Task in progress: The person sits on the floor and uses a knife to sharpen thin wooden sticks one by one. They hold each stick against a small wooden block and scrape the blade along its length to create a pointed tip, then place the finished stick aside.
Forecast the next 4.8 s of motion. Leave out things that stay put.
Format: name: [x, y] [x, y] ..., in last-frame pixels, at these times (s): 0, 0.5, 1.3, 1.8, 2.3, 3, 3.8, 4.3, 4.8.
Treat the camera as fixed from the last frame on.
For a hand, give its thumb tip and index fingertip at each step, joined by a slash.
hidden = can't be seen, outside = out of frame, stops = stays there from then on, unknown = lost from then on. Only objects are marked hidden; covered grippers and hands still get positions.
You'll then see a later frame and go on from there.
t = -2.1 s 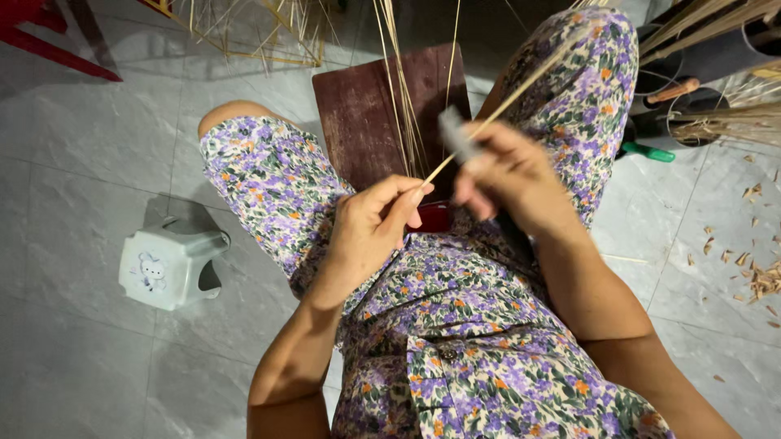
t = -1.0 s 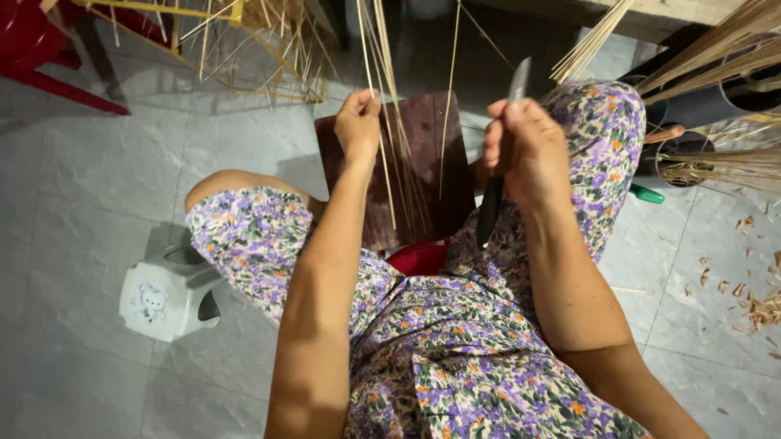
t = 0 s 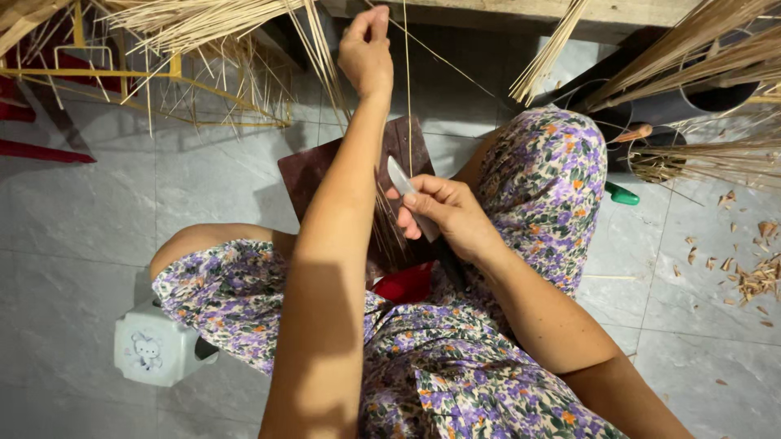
thin wooden stick: [403, 29] [278, 110] [271, 272] [333, 228] [326, 235] [341, 245] [350, 237] [357, 232] [362, 228]
small black-handled knife: [427, 224] [439, 213] [412, 189] [432, 189] [407, 243] [416, 228] [409, 241] [411, 237] [418, 223]
left hand: outside [222, 68]/[219, 51] [180, 301]/[190, 294] [288, 259]/[264, 237] [347, 216]/[348, 205] [348, 245]/[345, 225] [351, 244]/[345, 235] [356, 247]/[351, 236] [359, 254]/[354, 244]
right hand: [409, 196]/[395, 192] [416, 184]/[401, 163] [392, 156]/[372, 112] [414, 162]/[395, 123] [382, 230]/[357, 184] [395, 212]/[378, 179] [387, 222]/[377, 195] [390, 218]/[384, 196] [396, 200]/[391, 186]

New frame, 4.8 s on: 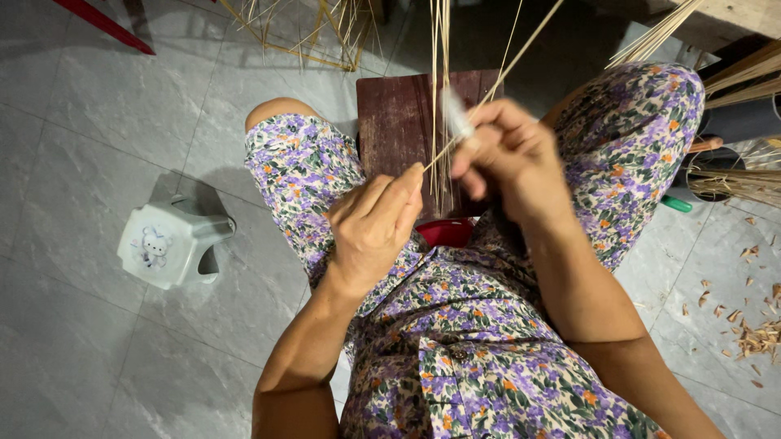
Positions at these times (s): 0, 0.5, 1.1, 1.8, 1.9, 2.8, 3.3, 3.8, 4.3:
thin wooden stick: [484, 101] [483, 116] [497, 123] [475, 133] [474, 135] [440, 159] [447, 154] [442, 162] [434, 169]
small black-handled knife: [481, 168] [499, 155] [542, 139] [503, 161] [538, 138] [479, 180] [480, 182] [477, 186] [471, 192]
left hand: [412, 186]/[415, 170] [406, 188]/[408, 178] [366, 210]/[370, 199] [425, 179]/[430, 170] [410, 182]/[415, 174] [423, 181]/[428, 161] [438, 165]/[442, 153] [426, 179]/[429, 165] [421, 185]/[424, 172]
right hand: [467, 139]/[465, 126] [487, 125]/[486, 114] [541, 101]/[544, 91] [498, 124]/[498, 115] [532, 102]/[534, 96] [466, 157]/[457, 133] [467, 160]/[460, 137] [470, 158]/[463, 145] [459, 173]/[451, 148]

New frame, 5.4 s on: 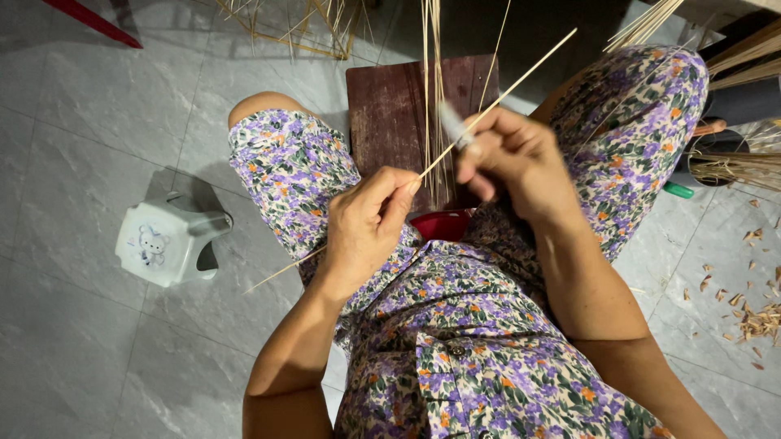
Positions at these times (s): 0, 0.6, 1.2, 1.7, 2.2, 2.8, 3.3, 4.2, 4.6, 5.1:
thin wooden stick: [422, 174] [391, 176] [400, 181] [403, 190] [423, 159] [432, 156] [432, 152] [423, 164] [430, 159] [416, 182]
small black-handled knife: [481, 168] [578, 117] [500, 149] [536, 138] [465, 179] [464, 175] [461, 184] [485, 176] [465, 180] [547, 129]
left hand: [412, 184]/[410, 180] [381, 187]/[383, 185] [391, 189]/[392, 189] [392, 198]/[392, 196] [411, 174]/[412, 163] [425, 165]/[425, 165] [422, 162]/[423, 161] [413, 174]/[420, 175] [422, 170]/[426, 169] [404, 191]/[408, 192]
right hand: [472, 144]/[465, 135] [583, 66]/[576, 43] [488, 122]/[482, 109] [533, 98]/[530, 90] [451, 160]/[437, 132] [451, 157]/[442, 144] [445, 168]/[431, 142] [472, 157]/[456, 120] [453, 160]/[438, 145] [547, 84]/[538, 81]

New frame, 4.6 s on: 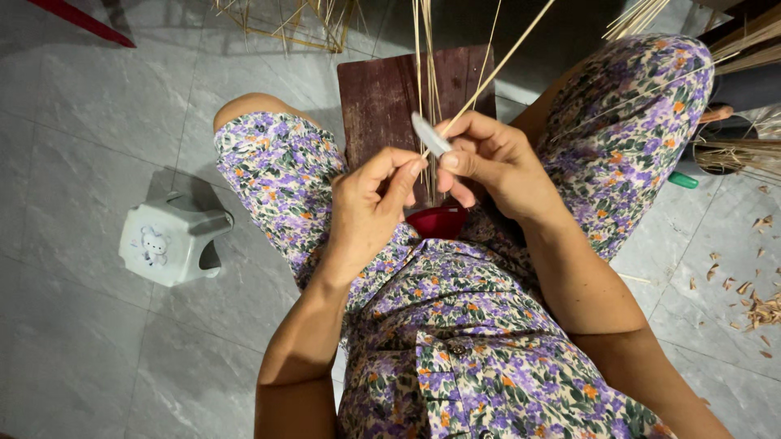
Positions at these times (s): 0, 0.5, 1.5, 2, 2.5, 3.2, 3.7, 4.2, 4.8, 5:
thin wooden stick: [426, 154] [412, 178] [348, 116] [353, 88] [383, 98] [371, 93] [373, 100] [387, 95] [425, 97] [420, 91]
small black-handled knife: [461, 174] [545, 119] [758, 128] [760, 134] hidden hidden hidden hidden hidden hidden
large knife with red and black handle: hidden hidden hidden hidden [572, 131] [392, 102] [398, 98] [410, 97] [451, 93] [461, 76]
left hand: [418, 165]/[422, 164] [400, 187]/[404, 188] [340, 134]/[352, 140] [343, 104]/[355, 112] [374, 112]/[386, 120] [394, 118]/[400, 123] [392, 107]/[398, 116] [408, 114]/[410, 120] [438, 122]/[440, 124] [421, 115]/[430, 110]
right hand: [449, 155]/[433, 139] [544, 73]/[536, 70] [746, 88]/[764, 58] [767, 67]/[779, 49] [564, 104]/[559, 89] unknown

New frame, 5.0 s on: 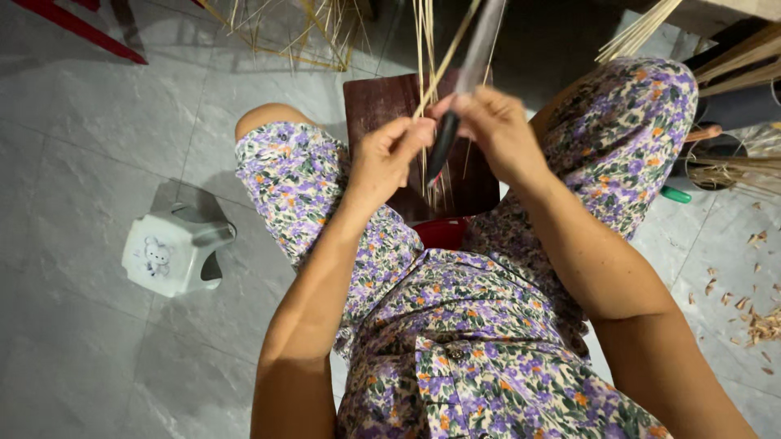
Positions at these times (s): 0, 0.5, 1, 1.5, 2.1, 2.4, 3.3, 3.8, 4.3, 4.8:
thin wooden stick: [421, 109] [440, 108] [431, 123] [419, 131] [424, 132] [427, 132] [429, 136] [424, 145] [424, 145] [420, 158]
large knife with red and black handle: [461, 95] [445, 135] [463, 117] [607, 55] [447, 139] [459, 125] [475, 113] [471, 119] [463, 132] [517, 93]
left hand: [422, 131]/[430, 127] [426, 137]/[436, 139] [418, 141]/[430, 146] [406, 145]/[420, 149] [420, 144]/[419, 133] [419, 149]/[421, 136] [421, 152]/[429, 142] [415, 157]/[422, 155] [416, 158]/[421, 157] [408, 170]/[414, 169]
right hand: [465, 97]/[447, 103] [444, 144]/[427, 116] [462, 126]/[448, 103] [611, 41]/[611, 20] [445, 145]/[426, 115] [459, 132]/[443, 104] [475, 122]/[461, 86] [472, 130]/[459, 104] [475, 144]/[462, 95] [513, 103]/[505, 76]

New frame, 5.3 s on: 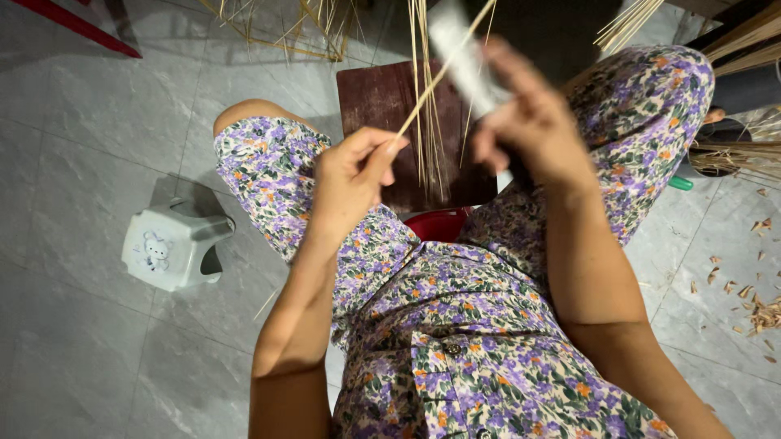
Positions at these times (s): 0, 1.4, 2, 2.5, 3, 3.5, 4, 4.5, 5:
thin wooden stick: [400, 134] [416, 148] [403, 157] [424, 128] [422, 134] [413, 118] [424, 122] [427, 119] [426, 133]
large knife with red and black handle: [486, 98] [474, 100] [532, 72] [455, 120] [490, 92] [456, 137] [452, 131] [441, 144] [481, 105]
left hand: [396, 147]/[405, 144] [406, 158]/[411, 157] [394, 165]/[396, 169] [414, 143]/[419, 140] [415, 142]/[417, 143] [406, 130]/[408, 125] [412, 135]/[416, 127] [415, 135]/[419, 130] [418, 141]/[420, 139]
right hand: [493, 118]/[491, 60] [473, 109]/[461, 82] [531, 68]/[525, 49] [459, 127]/[444, 95] [489, 98]/[484, 81] [457, 154]/[451, 85] [466, 139]/[453, 88] [451, 151]/[435, 106] [486, 114]/[474, 81]

